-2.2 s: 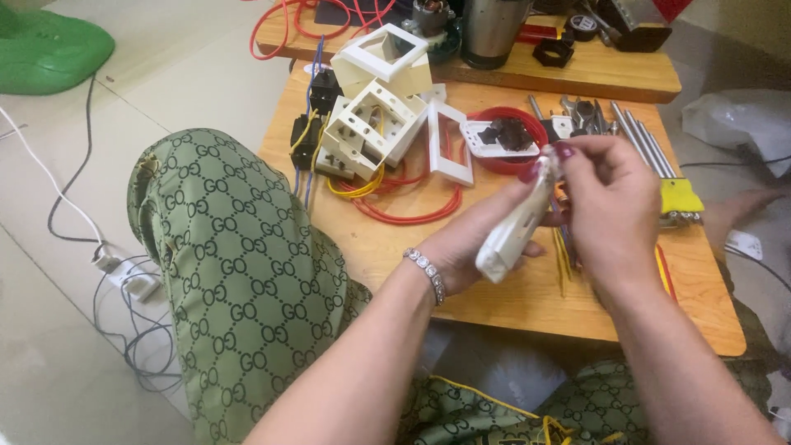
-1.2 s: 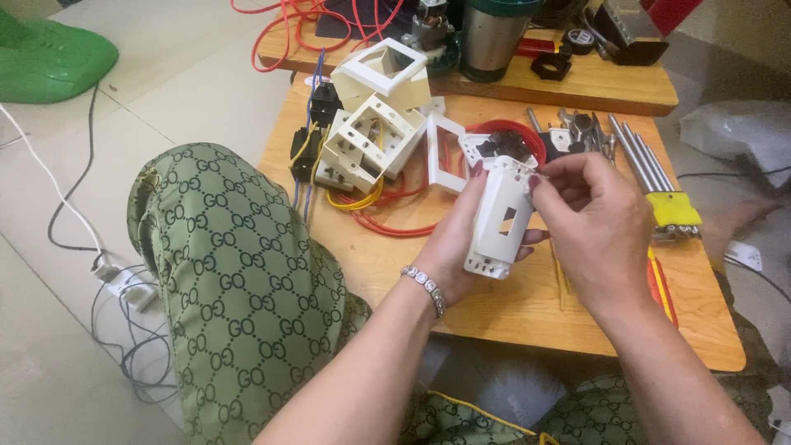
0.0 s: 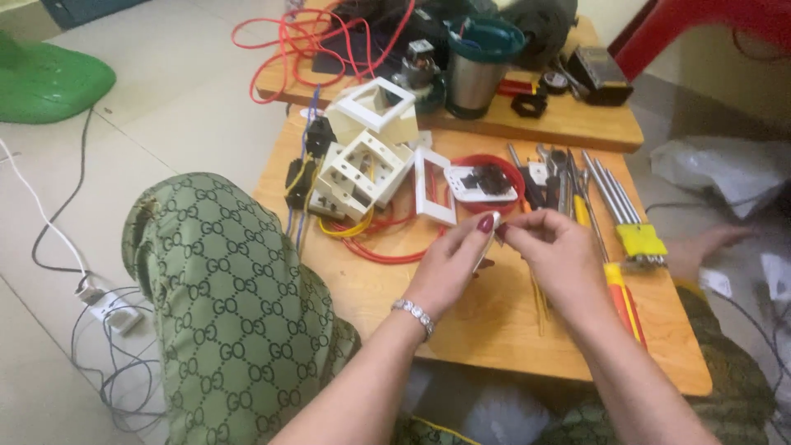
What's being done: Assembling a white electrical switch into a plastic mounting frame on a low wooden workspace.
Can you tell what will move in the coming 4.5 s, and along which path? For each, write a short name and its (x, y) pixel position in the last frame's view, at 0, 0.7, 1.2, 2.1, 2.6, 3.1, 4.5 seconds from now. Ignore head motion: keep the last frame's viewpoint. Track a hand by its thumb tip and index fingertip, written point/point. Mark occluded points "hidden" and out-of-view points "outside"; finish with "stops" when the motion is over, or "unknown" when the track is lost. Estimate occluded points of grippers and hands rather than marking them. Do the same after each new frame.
white switch mounting plate with small rectangular opening: (484, 244) (476, 248) (463, 259) (475, 220) (475, 231) (474, 220) (478, 232)
small white switch piece: (499, 226) (491, 232) (478, 220) (490, 217) (484, 209) (482, 215) (487, 212)
left hand: (499, 220)/(497, 217) (473, 226)/(480, 237) (474, 220)/(481, 240) (479, 207)/(475, 203) (470, 206)/(465, 211) (474, 209)/(467, 210) (483, 210)/(479, 210)
right hand: (503, 236)/(507, 223) (498, 247)/(495, 239) (478, 238)/(480, 223) (497, 224)/(500, 207) (489, 229)/(489, 211) (492, 222)/(489, 221) (498, 227)/(490, 215)

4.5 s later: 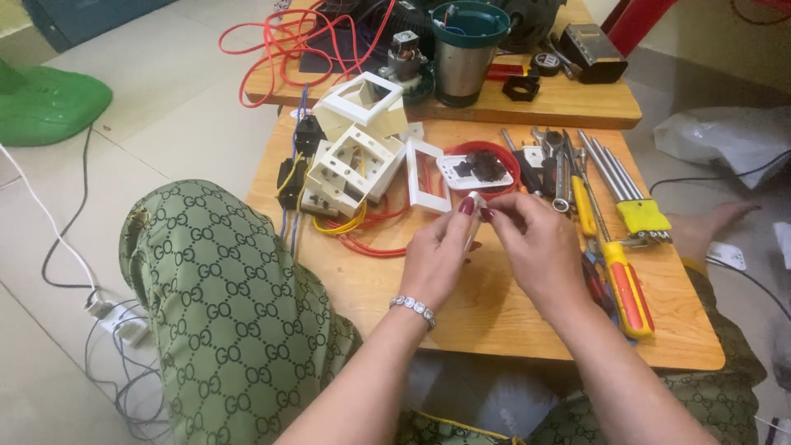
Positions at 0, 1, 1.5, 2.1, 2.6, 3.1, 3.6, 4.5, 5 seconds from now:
white switch mounting plate with small rectangular opening: (473, 225) (473, 215) (476, 226) (483, 230) (483, 232) (479, 238) (471, 235) (440, 225) (499, 228)
small white switch piece: (482, 204) (485, 205) (492, 207) (491, 195) (493, 196) (502, 198) (498, 188) (474, 230) (529, 205)
left hand: (477, 202)/(474, 202) (477, 201)/(470, 203) (478, 202)/(478, 212) (489, 212)/(489, 222) (486, 209)/(474, 174) (468, 200)/(471, 172) (444, 198)/(457, 210) (406, 198)/(425, 202) (462, 207)/(460, 213)
right hand: (493, 219)/(485, 207) (494, 224)/(490, 212) (495, 223)/(497, 208) (501, 206)/(495, 192) (505, 200)/(493, 190) (513, 200)/(504, 194) (502, 195)/(504, 184) (479, 237)/(470, 232) (537, 213)/(534, 197)

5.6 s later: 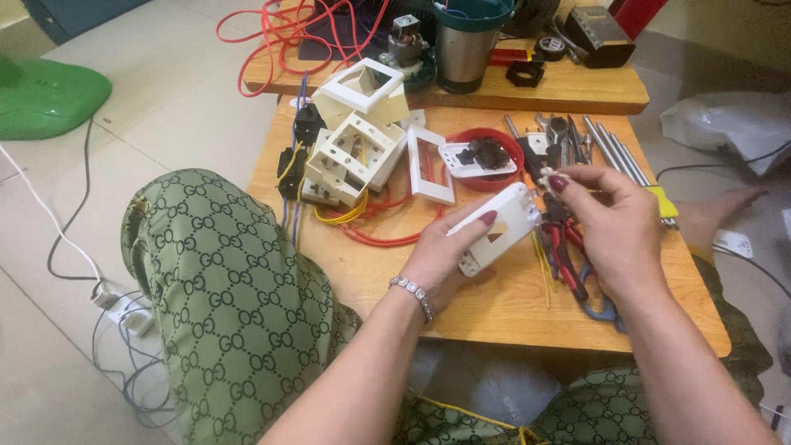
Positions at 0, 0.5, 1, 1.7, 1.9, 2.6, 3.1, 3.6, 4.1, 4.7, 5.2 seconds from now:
white switch mounting plate with small rectangular opening: (496, 229) (479, 217) (477, 208) (497, 229) (490, 217) (491, 220) (491, 218) (488, 215) stops
small white switch piece: (546, 177) (495, 188) (475, 194) (512, 171) (517, 175) (519, 186) (521, 186) (520, 186) (526, 183) (513, 175) (515, 176)
left hand: (489, 217)/(497, 198) (499, 238)/(488, 207) (492, 229)/(489, 211) (501, 216)/(499, 197) (488, 201)/(488, 185) (495, 211)/(486, 194) (495, 211)/(484, 190) (497, 211)/(485, 186) (485, 218)/(492, 190) (480, 206)/(483, 176) (486, 209)/(493, 182)
right hand: (558, 183)/(558, 176) (508, 201)/(504, 185) (489, 208)/(484, 197) (516, 183)/(518, 172) (523, 189)/(528, 176) (529, 200)/(521, 189) (531, 199)/(525, 189) (526, 205)/(525, 197) (534, 197)/(528, 197) (524, 192)/(525, 184) (531, 192)/(525, 182)

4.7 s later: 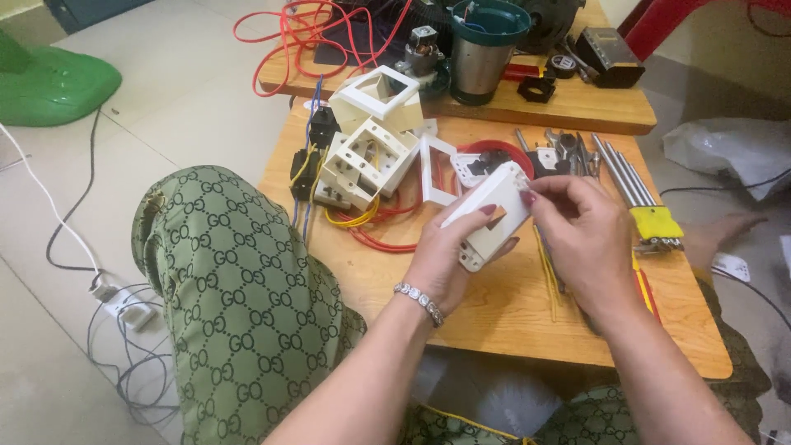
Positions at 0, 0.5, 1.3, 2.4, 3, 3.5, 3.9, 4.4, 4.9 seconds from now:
small white switch piece: (523, 184) (525, 185) (534, 189) (529, 191) (533, 196) (532, 202) (536, 206) (534, 196) (533, 203)
left hand: (490, 212)/(492, 184) (496, 216)/(502, 190) (504, 226)/(508, 191) (510, 232)/(499, 204) (509, 240)/(509, 209) (510, 242)/(509, 212) (506, 248)/(513, 211) (508, 235)/(502, 204) (515, 241)/(510, 205)
right hand: (533, 201)/(534, 193) (540, 201)/(534, 191) (544, 192)/(539, 190) (536, 207)/(535, 197) (530, 202)/(547, 197) (538, 214)/(539, 201) (542, 211)/(542, 206) (543, 209)/(543, 196) (536, 211)/(538, 204)

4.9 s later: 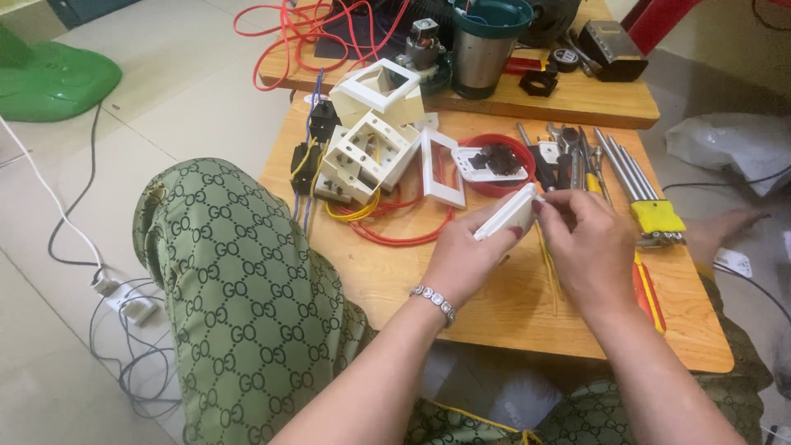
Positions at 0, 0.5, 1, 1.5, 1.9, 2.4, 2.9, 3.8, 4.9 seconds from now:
white switch mounting plate with small rectangular opening: (509, 216) (509, 214) (509, 216) (495, 229) (503, 225) (507, 223) (499, 238) (510, 218) (501, 216)
small white switch piece: (538, 199) (540, 194) (539, 204) (523, 209) (528, 217) (533, 213) (524, 219) (548, 193) (528, 205)
left hand: (520, 238)/(515, 201) (518, 235)/(515, 205) (514, 239)/(517, 203) (507, 232)/(495, 205) (504, 249)/(509, 217) (510, 247)/(516, 213) (513, 244)/(505, 217) (518, 241)/(521, 207) (511, 234)/(510, 203)
right hand: (540, 207)/(542, 201) (545, 210)/(550, 199) (550, 204)/(546, 209) (531, 224)/(528, 208) (533, 219)/(534, 215) (546, 216)/(544, 216) (530, 234)/(530, 216) (550, 205)/(546, 209) (536, 209)/(537, 209)

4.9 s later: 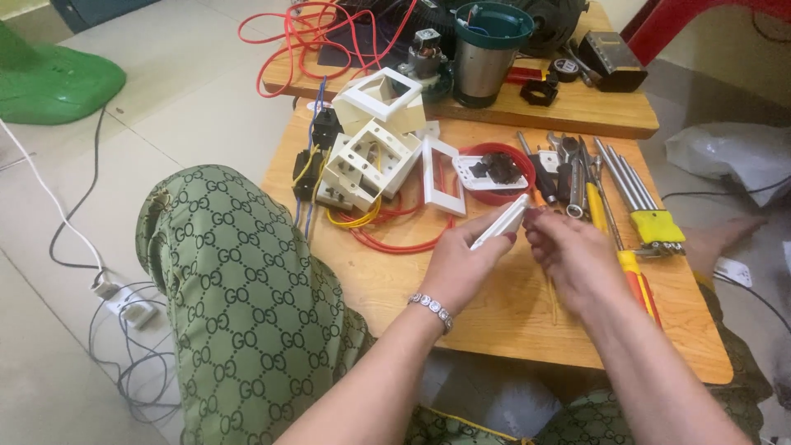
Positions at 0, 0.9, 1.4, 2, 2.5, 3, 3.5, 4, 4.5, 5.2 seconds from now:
white switch mounting plate with small rectangular opening: (501, 222) (501, 228) (504, 224) (499, 235) (505, 225) (497, 230) (513, 232) (512, 253) (507, 220) (504, 220)
small white switch piece: (528, 211) (528, 212) (532, 211) (528, 209) (533, 212) (540, 205) (548, 204) (533, 204) (541, 191) (527, 188)
left hand: (511, 240)/(510, 209) (513, 240)/(506, 209) (512, 248)/(515, 214) (512, 236)/(500, 213) (513, 250)/(516, 215) (499, 222)/(494, 201) (512, 226)/(504, 213) (518, 232)/(503, 223) (507, 233)/(501, 215) (498, 234)/(495, 216)
right hand: (535, 215)/(536, 216) (531, 222)/(535, 210) (539, 215)/(540, 218) (531, 227)/(534, 209) (533, 226)/(537, 217) (551, 208)/(551, 207) (547, 212)/(562, 205) (536, 211)/(543, 192) (548, 200)/(546, 181) (541, 203)/(533, 188)

